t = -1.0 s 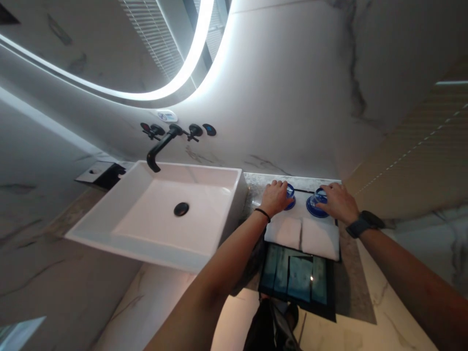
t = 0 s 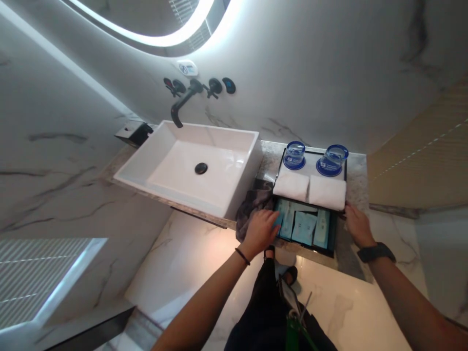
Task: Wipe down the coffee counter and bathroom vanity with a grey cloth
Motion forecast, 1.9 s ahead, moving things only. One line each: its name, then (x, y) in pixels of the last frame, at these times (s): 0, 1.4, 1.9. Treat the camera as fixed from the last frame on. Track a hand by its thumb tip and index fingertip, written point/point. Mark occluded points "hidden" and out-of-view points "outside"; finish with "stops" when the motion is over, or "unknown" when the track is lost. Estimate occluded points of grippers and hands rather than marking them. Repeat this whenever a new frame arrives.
grey cloth: (252, 210) (246, 239) (267, 253)
black amenity box with drawer: (307, 213) (298, 215) (303, 219)
left hand: (279, 227)/(279, 214) (255, 260)/(264, 249) (270, 260)/(280, 250)
right hand: (346, 207)/(341, 200) (301, 253)/(305, 242) (308, 253)/(310, 242)

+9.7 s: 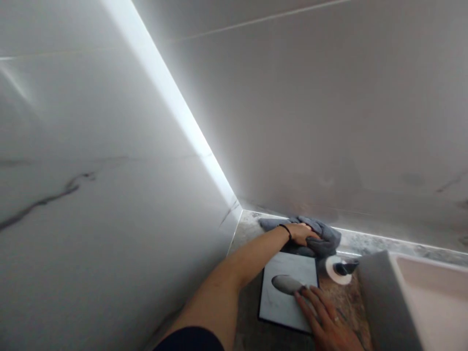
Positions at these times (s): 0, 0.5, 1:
grey cloth: (313, 236) (238, 259) (293, 342)
black and white tissue box: (289, 290) (280, 267) (273, 257)
white soap pump bottle: (339, 270) (339, 270) (329, 267)
left hand: (306, 242)/(317, 240) (227, 285)/(234, 272) outside/(299, 350)
right hand: (323, 320)/(296, 297) (299, 297)/(287, 274) (333, 288)/(319, 264)

